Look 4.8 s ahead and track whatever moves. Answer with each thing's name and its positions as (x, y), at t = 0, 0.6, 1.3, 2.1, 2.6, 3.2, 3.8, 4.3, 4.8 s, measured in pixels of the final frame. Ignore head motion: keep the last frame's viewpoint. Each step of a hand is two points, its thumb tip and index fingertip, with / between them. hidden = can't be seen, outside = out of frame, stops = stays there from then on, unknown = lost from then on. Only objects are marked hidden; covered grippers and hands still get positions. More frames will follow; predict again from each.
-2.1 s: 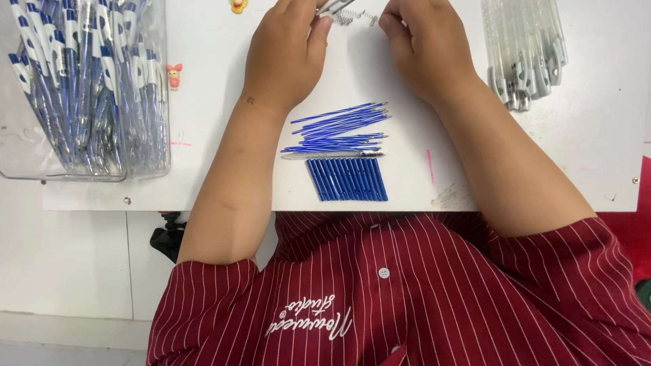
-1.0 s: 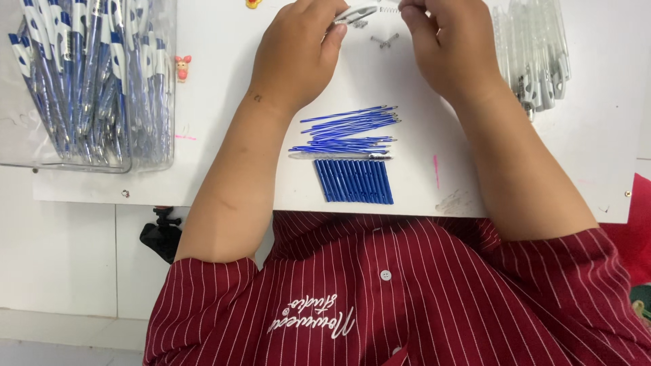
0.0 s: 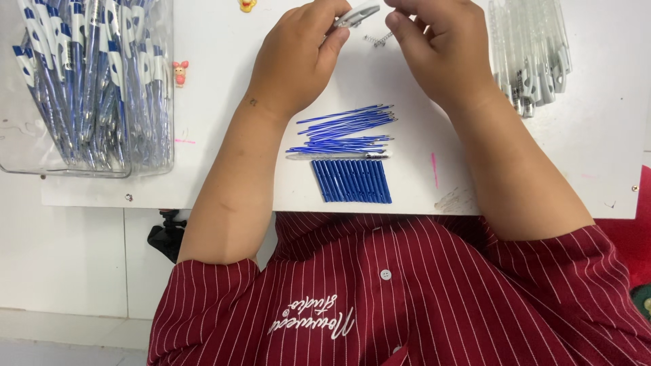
clear pen barrel with white clip: (341, 21) (335, 12) (350, 27) (336, 18) (343, 23) (345, 25) (359, 45) (362, 49) (361, 53)
thin blue ink refill: (341, 113) (339, 113) (415, 3) hidden hidden hidden hidden hidden hidden
dark blue pen plunger: (386, 181) (386, 181) (386, 181) (386, 181) (392, 180) (405, 145) (441, 24) (422, 36) (418, 38)
left hand: (341, 31)/(346, 22) (332, 23)/(332, 6) (351, 37)/(350, 32) (340, 23)/(331, 25) (344, 32)/(349, 10) (348, 32)/(349, 23) (361, 56)/(364, 48) (362, 58)/(368, 55) (364, 65)/(376, 50)
right hand: (397, 18)/(390, 8) (367, 94)/(365, 95) outside (385, 179)/(405, 181) (401, 171)/(416, 174) (405, 156)/(408, 157) (453, 22)/(476, 8) (423, 41)/(422, 29) (420, 38)/(410, 30)

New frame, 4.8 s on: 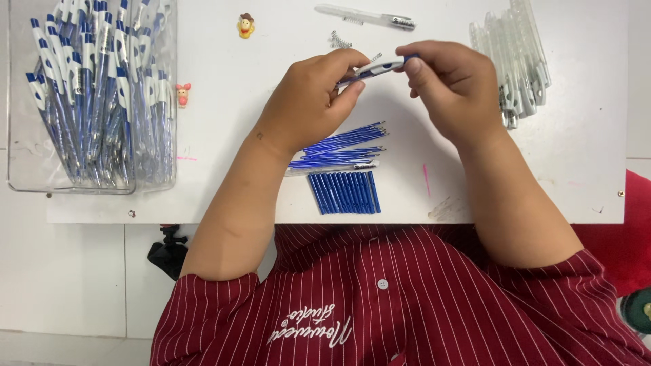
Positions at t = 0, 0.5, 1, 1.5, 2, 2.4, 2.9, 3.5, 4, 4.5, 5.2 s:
clear pen barrel with white clip: (354, 75) (356, 80) (353, 80) (43, 80) (64, 107) (58, 97) hidden hidden hidden hidden hidden
clear pen barrel with white clip: hidden hidden hidden hidden hidden hidden (371, 85) (329, 63) (337, 70) (342, 67) (332, 69)
small metal spring: hidden hidden hidden hidden hidden hidden hidden hidden (387, 39) (378, 52) hidden
left hand: (358, 86)/(368, 72) (356, 88)/(358, 86) (355, 89)/(361, 88) (52, 105)/(37, 75) (76, 109)/(59, 97) (45, 102)/(47, 95) (379, 99)/(397, 96) (353, 78)/(334, 59) (345, 79)/(345, 63) (342, 73)/(351, 63) (335, 76)/(334, 71)
right hand: (408, 61)/(400, 54) (410, 62)/(410, 66) (408, 62)/(406, 56) (524, 46)/(528, 33) (465, 85)/(485, 89) (465, 80)/(477, 90) (372, 71)/(372, 85) (384, 61)/(374, 57) (408, 39)/(400, 36) (397, 51)/(390, 50) (359, 110)/(362, 105)

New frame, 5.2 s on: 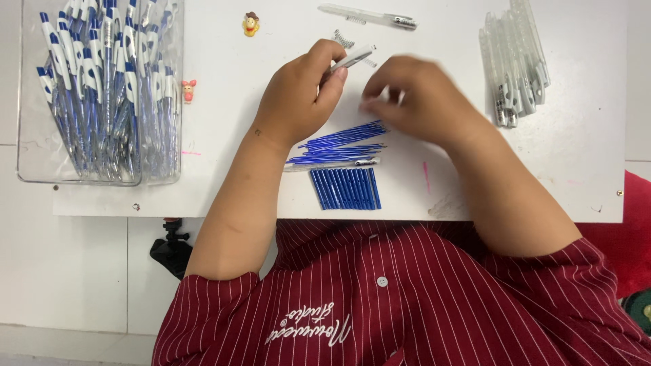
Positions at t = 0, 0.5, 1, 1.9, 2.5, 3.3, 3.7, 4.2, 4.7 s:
clear pen barrel with white clip: (338, 65) (335, 49) (341, 60) (337, 57) (339, 64) (343, 66) (349, 75) (348, 74) (343, 82)
dark blue pen plunger: (376, 188) (376, 188) (376, 188) (376, 188) (378, 191) (399, 122) (416, 54) (416, 38) (401, 48)
left hand: (340, 72)/(339, 67) (332, 57)/(336, 53) (341, 68)/(347, 63) (336, 64)/(340, 57) (340, 70)/(339, 64) (344, 74)/(346, 69) (351, 81)/(355, 79) (350, 80)/(352, 77) (349, 89)/(352, 92)
right hand: (364, 107)/(366, 101) (361, 127)/(356, 129) (428, 42)/(427, 41) (382, 103)/(384, 98) (376, 182)/(398, 177) (396, 105)/(404, 110) (437, 30)/(438, 22) (443, 17)/(447, 15) (423, 33)/(422, 33)

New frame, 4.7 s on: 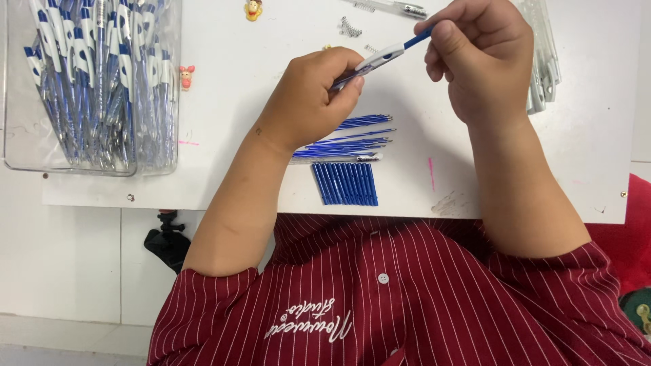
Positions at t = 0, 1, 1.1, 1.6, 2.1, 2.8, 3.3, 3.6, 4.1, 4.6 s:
clear pen barrel with white clip: (353, 73) (356, 77) (356, 76) (45, 32) (64, 59) hidden hidden hidden hidden hidden
clear pen barrel with white clip: hidden hidden hidden hidden hidden (398, 68) (348, 48) (343, 57) (340, 57) (350, 60)
small metal spring: (371, 49) (371, 49) (371, 49) (371, 49) (371, 49) (382, 42) (389, 38) (393, 36) (382, 49) hidden
dark blue pen plunger: (415, 40) (404, 56) (404, 54) hidden hidden hidden hidden hidden hidden hidden
left hand: (359, 81)/(362, 84) (359, 86)/(355, 90) (359, 84)/(355, 89) (46, 37)/(55, 60) (77, 51)/(62, 26) (400, 73)/(440, 77) (354, 59)/(360, 26) (348, 61)/(339, 60) (345, 62)/(337, 63) (356, 67)/(351, 65)
right hand: (439, 24)/(438, 25) (410, 50)/(402, 50) (409, 47)/(401, 46) (467, 11)/outside (492, 61)/(497, 75) (407, 59)/(403, 68) (387, 50)/(387, 48) (411, 41)/(410, 38) (401, 53)/(397, 50) (396, 44)/(391, 58)

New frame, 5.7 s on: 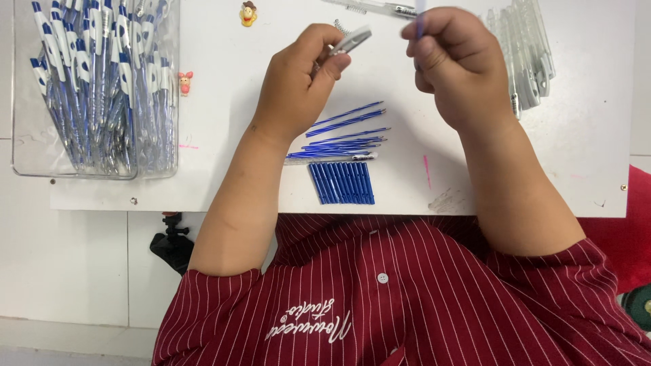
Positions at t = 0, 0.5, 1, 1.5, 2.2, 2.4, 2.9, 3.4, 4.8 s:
clear pen barrel with white clip: (335, 50) (343, 61) (337, 50) (316, 36) (328, 55) (331, 55) (334, 55) (339, 61) (306, 38)
thin blue ink refill: (419, 28) (442, 20) (384, 20) hidden hidden hidden hidden hidden hidden
row of dark blue pen plungers: (342, 183) (342, 183) (342, 183) (342, 183) (342, 183) (342, 185) (336, 183) (336, 183) (429, 149)
left hand: (343, 57)/(342, 50) (351, 68)/(350, 62) (346, 57)/(347, 50) (326, 37)/(323, 29) (340, 58)/(336, 49) (343, 58)/(337, 50) (344, 58)/(339, 50) (349, 65)/(343, 57) (314, 31)/(311, 19)
right hand: (418, 39)/(412, 34) (430, 25)/(444, 18) (383, 58)/(394, 26) (401, 34)/outside (346, 180)/(346, 161) (359, 189)/(354, 170) (397, 164)/(413, 145) (405, 157)/(421, 160) (402, 225)/(394, 165)

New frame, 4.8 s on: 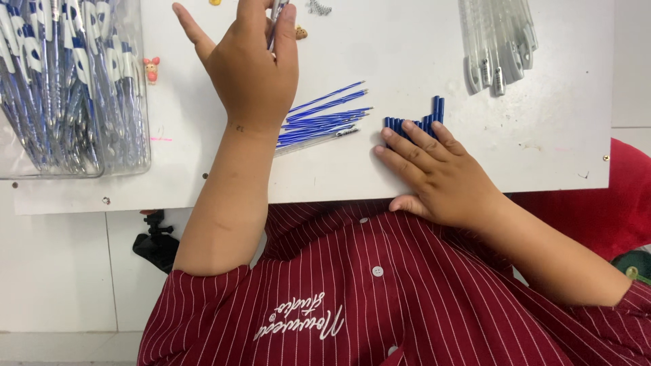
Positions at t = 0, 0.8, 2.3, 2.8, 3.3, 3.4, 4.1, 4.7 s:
clear pen barrel with white clip: (277, 15) (293, 20) (335, 55) (334, 65) (339, 66) stops
dark blue pen plunger: hidden hidden (405, 14) (389, 29) (390, 37) (390, 36) (390, 41) hidden
row of dark blue pen plungers: (413, 130) (402, 69) (394, 64) stops
left hand: (284, 6)/outside (299, 22)/(292, 23) (347, 63)/(343, 59) (338, 74)/(341, 91) stops
right hand: (389, 210)/(378, 149) (411, 70)/(417, 11) (406, 15)/(414, 4) (399, 10)/(389, 25) (399, 11)/(405, 52) (399, 10)/(405, 50) (401, 12)/(403, 62) (393, 31)/(396, 48)

